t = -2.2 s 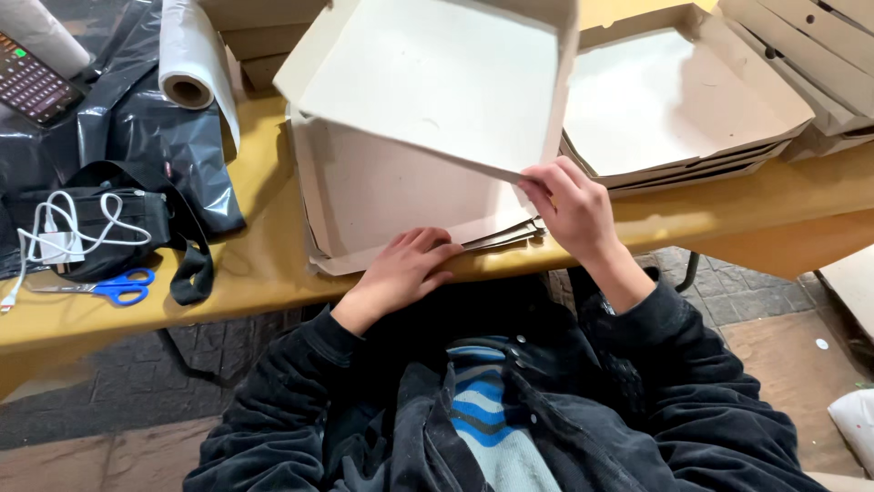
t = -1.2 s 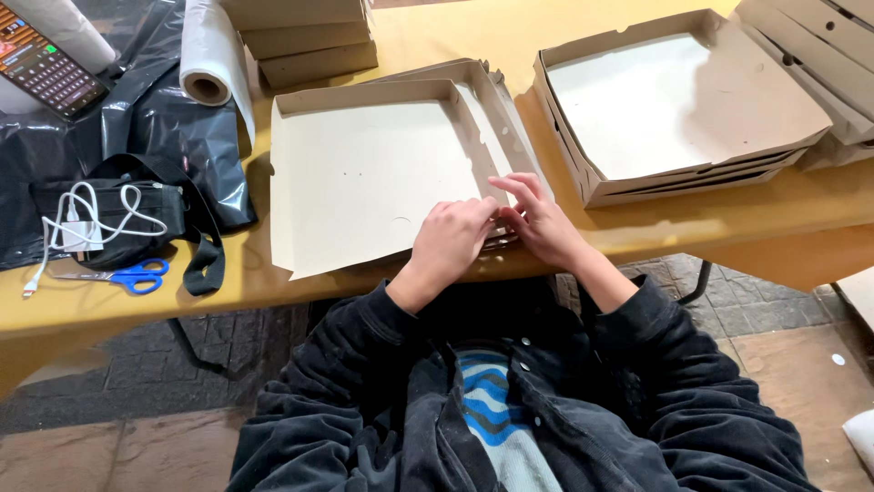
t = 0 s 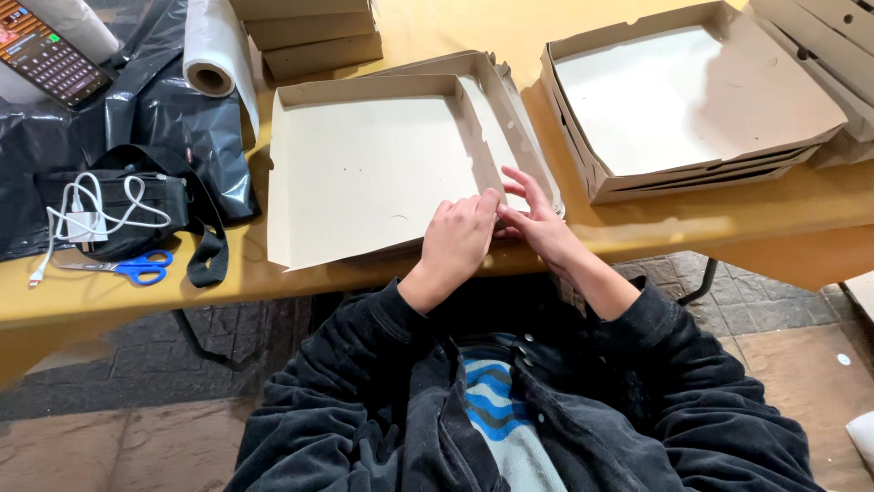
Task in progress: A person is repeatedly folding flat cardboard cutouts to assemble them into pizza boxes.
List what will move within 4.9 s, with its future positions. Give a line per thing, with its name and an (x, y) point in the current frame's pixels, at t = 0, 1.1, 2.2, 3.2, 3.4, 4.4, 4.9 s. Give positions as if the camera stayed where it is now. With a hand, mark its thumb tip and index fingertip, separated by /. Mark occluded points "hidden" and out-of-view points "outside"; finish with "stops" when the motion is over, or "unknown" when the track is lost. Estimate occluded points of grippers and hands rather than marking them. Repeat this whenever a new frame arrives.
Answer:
brown cardboard pizza box tray: (378, 171) (428, 180) (428, 161) (418, 165) (417, 165) (460, 195) (465, 218)
left hand: (493, 217)/(493, 209) (500, 273)/(483, 279) (342, 229)/(354, 235) (521, 207)/(512, 215) (521, 205)/(510, 218) (493, 303)/(495, 293) (452, 342)/(463, 349)
right hand: (498, 208)/(505, 164) (564, 161)/(557, 145) (557, 168)/(560, 177) (543, 191)/(551, 177) (540, 196)/(545, 176) (606, 154)/(593, 135) (615, 157)/(617, 126)

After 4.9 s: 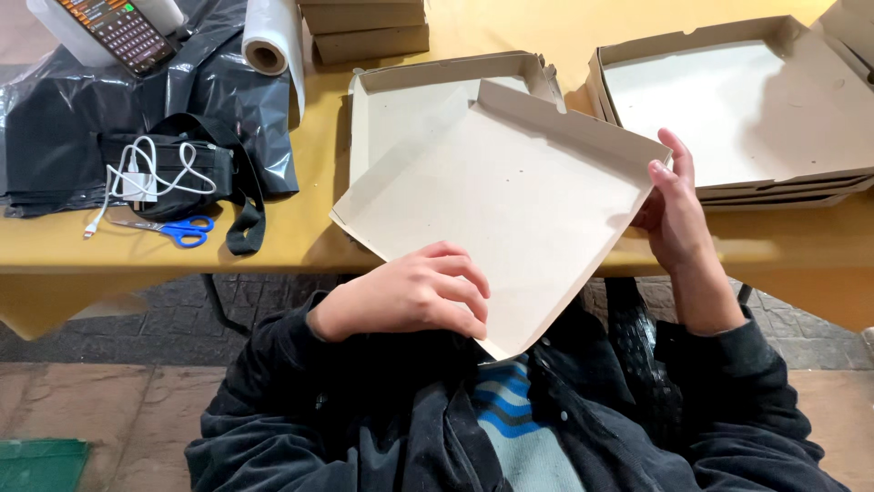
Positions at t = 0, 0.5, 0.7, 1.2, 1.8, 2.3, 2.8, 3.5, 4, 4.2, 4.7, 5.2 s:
brown cardboard pizza box tray: (501, 212) (519, 163) (507, 137) (477, 157) (463, 155) (463, 153) (471, 156) (471, 150) (463, 152) (461, 152) (467, 148) (465, 145)
left hand: (480, 329)/(489, 338) (443, 286)/(451, 292) (411, 222)/(411, 235) (368, 205)/(380, 217) (559, 221)/(552, 215) (561, 210)/(554, 212) (509, 240)/(516, 213) (445, 247)/(427, 198) (440, 234)/(407, 193) (436, 232)/(399, 188) (437, 228)/(408, 193) (527, 237)/(524, 208)
right hand: (661, 166)/(666, 135) (695, 170)/(706, 124) (647, 179)/(671, 133) (612, 186)/(610, 159) (579, 200)/(588, 157) (576, 204)/(587, 160) (611, 201)/(605, 165) (600, 187)/(590, 161) (571, 215)/(572, 184) (563, 218)/(565, 189) (570, 222)/(569, 198) (682, 179)/(678, 168)

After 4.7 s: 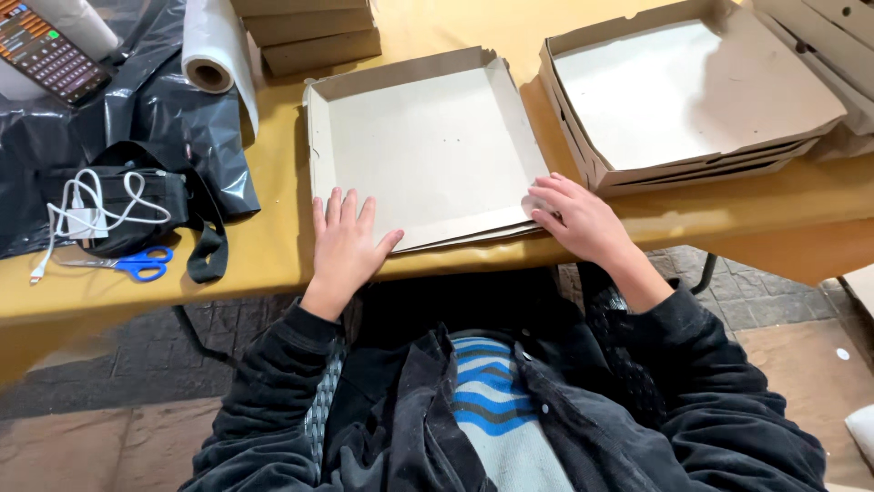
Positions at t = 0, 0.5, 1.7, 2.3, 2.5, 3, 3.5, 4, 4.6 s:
brown cardboard pizza box tray: (686, 86) (686, 86) (694, 76) (701, 81) (695, 72) (545, 98) (435, 154) (416, 161) (417, 161)
left hand: (402, 233)/(371, 201) (492, 233)/(486, 204) (662, 127)/(655, 124) (673, 130)/(658, 109) (658, 120)/(644, 109) (484, 195)/(473, 195) (376, 239)/(354, 234) (466, 254)/(460, 232) (512, 214)/(516, 201)
right hand: (533, 213)/(530, 189) (633, 161)/(628, 152) (703, 148)/(716, 146) (692, 153)/(734, 114) (695, 150)/(740, 116) (665, 162)/(691, 136) (556, 209)/(552, 182) (530, 221)/(529, 213) (526, 226)/(528, 222)

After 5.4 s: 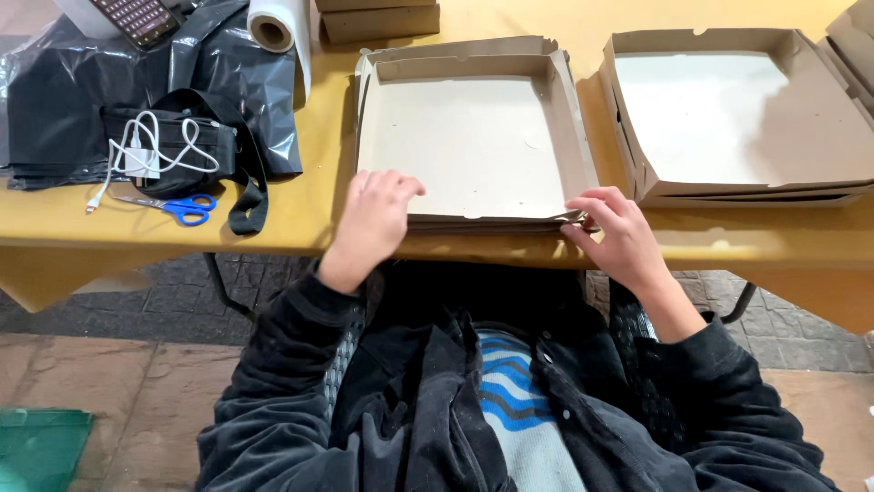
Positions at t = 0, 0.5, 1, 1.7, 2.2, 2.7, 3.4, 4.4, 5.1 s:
brown cardboard pizza box tray: (468, 141) (487, 140) (487, 156) (482, 157) (482, 157) (490, 160) (474, 146) (496, 153) (505, 164)
left hand: (398, 194)/(420, 195) (373, 207)/(381, 225) (415, 241)/(416, 245) (518, 263)/(515, 260) (521, 266)/(516, 259) (440, 226)/(435, 212) (413, 212)/(407, 211) (426, 277)/(435, 252) (458, 264)/(450, 263)
right hand: (568, 227)/(572, 206) (605, 198)/(603, 192) (628, 192)/(629, 178) (575, 222)/(577, 190) (552, 251)/(544, 246) (590, 235)/(585, 235) (577, 249)/(576, 231) (621, 205)/(619, 203) (618, 201)/(630, 182)

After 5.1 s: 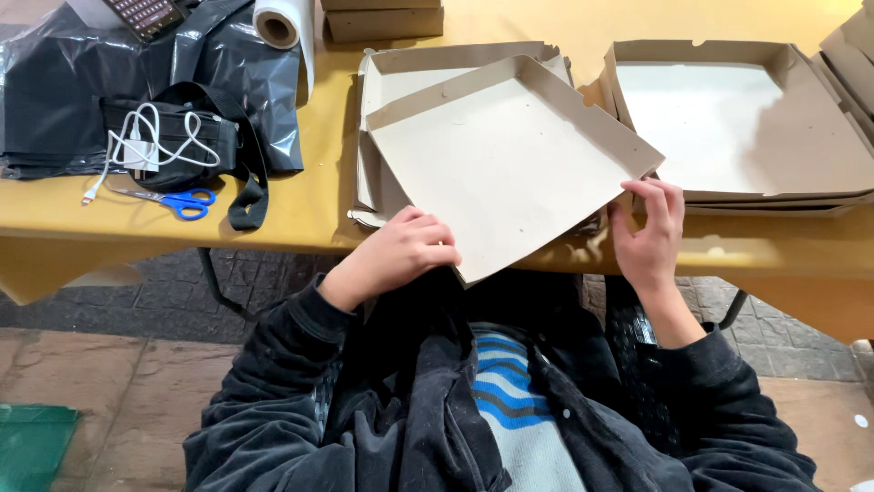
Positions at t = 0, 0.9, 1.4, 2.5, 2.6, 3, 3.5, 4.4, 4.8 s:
brown cardboard pizza box tray: (505, 164) (490, 169) (499, 178) (480, 153) (486, 150) (495, 138) (499, 135) (480, 137) (475, 141)
left hand: (457, 261)/(448, 260) (470, 279)/(460, 272) (427, 252)/(420, 237) (485, 238)/(483, 227) (458, 218)/(456, 204) (378, 195)/(387, 202) (400, 193)/(404, 205) (388, 224)/(382, 204) (390, 228)/(377, 198)
right hand: (615, 203)/(627, 185) (562, 247)/(550, 228) (564, 250)/(553, 259) (545, 251)/(542, 246) (551, 247)/(551, 244) (581, 225)/(581, 224) (598, 220)/(585, 215) (583, 216)/(577, 208) (580, 220)/(578, 195)

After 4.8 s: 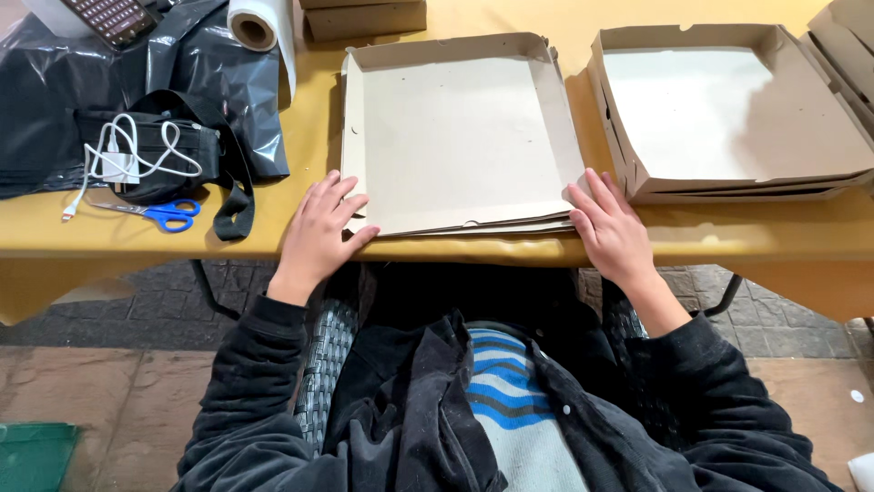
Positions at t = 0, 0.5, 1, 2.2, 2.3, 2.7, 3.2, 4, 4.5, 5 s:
brown cardboard pizza box tray: (728, 107) (728, 107) (728, 107) (647, 58) (588, 62) (500, 108) (473, 119) (469, 132) stops
left hand: (379, 229)/(364, 199) (376, 228)/(366, 193) (453, 236)/(460, 220) (509, 244)/(517, 215) (506, 246)/(516, 219) (524, 272)/(534, 265) (575, 209)/(577, 193) (558, 204)/(555, 186) (427, 214)/(418, 198) (396, 222)/(393, 217)
right hand: (572, 211)/(569, 187) (564, 224)/(560, 191) (614, 192)/(613, 178) (623, 184)/(634, 177) (613, 185)/(621, 179) (581, 204)/(585, 197) (581, 210)/(576, 207) (594, 197)/(595, 199) (589, 203)/(588, 200) (595, 199)/(591, 180)

